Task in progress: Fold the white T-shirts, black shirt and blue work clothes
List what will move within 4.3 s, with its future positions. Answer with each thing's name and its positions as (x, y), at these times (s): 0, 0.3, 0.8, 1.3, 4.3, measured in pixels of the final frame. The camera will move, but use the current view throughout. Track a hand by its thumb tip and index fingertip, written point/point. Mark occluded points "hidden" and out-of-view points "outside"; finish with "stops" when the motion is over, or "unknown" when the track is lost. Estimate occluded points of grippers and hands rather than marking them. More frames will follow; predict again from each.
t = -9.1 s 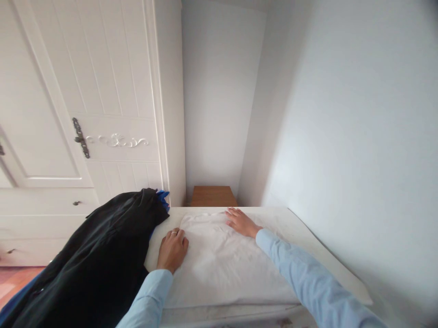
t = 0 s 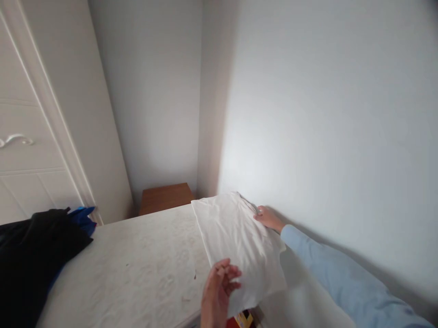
black short-sleeved shirt: (31, 264) (31, 264) (31, 264) (31, 264) outside
left hand: (224, 269)/(233, 265) (215, 266)/(219, 250) (220, 269)/(223, 255) (219, 268)/(222, 254) outside
right hand: (255, 217)/(256, 212) (272, 235)/(271, 233) unknown

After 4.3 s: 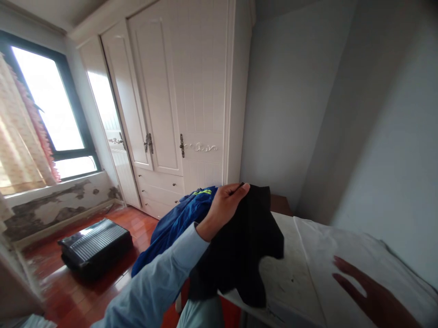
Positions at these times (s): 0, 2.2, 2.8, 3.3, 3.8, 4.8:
black short-sleeved shirt: (240, 244) hidden outside (328, 322) (268, 279) (307, 312)

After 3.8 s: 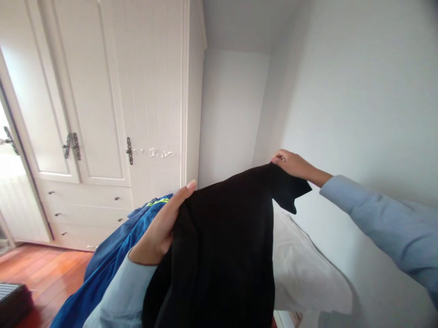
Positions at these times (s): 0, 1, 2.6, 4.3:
black short-sleeved shirt: (222, 255) (239, 256) (247, 250) (216, 268)
left hand: (196, 186)/(194, 193) (220, 188)/(212, 190) unknown
right hand: (271, 158)/(274, 162) (265, 177)/(261, 171) (340, 169)/(316, 157) (260, 236)/(265, 236)

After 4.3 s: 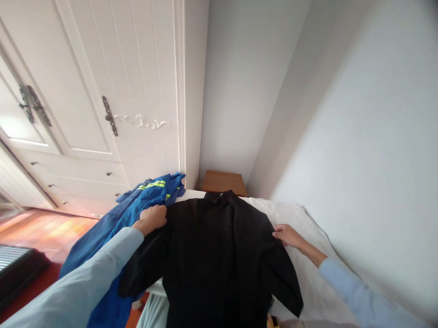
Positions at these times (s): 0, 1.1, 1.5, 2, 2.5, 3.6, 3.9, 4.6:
black short-sleeved shirt: (218, 264) (226, 258) (224, 257) (225, 256) (224, 260) (223, 255) (225, 249) (223, 253)
left hand: (163, 219)/(165, 219) (168, 201)/(166, 195) (178, 193)/(180, 189) (199, 206)/(202, 205) (202, 211)/(204, 209) (204, 207)/(204, 199) (182, 199)/(182, 192) (164, 173)/(160, 176)
right hand: (271, 234)/(276, 235) (289, 215)/(288, 211) (262, 204)/(257, 202) (237, 210)/(235, 207) (230, 214)/(231, 216) (237, 203)/(234, 198) (240, 203)/(239, 196) (313, 211)/(311, 218)

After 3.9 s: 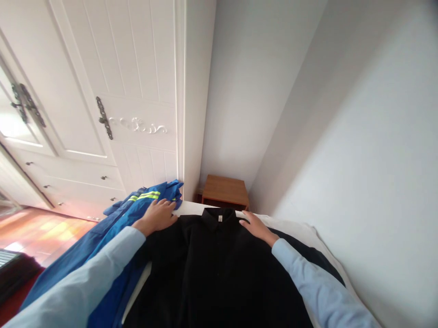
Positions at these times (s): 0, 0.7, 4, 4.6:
black short-sleeved shirt: (222, 276) (220, 286) (210, 274) (205, 282)
left hand: (175, 216)/(177, 207) (155, 187)/(152, 189) (237, 261)/(229, 241) (231, 258)/(230, 243)
right hand: (242, 220)/(241, 211) (328, 238)/(326, 245) (340, 251)/(338, 258) (281, 298)/(273, 274)

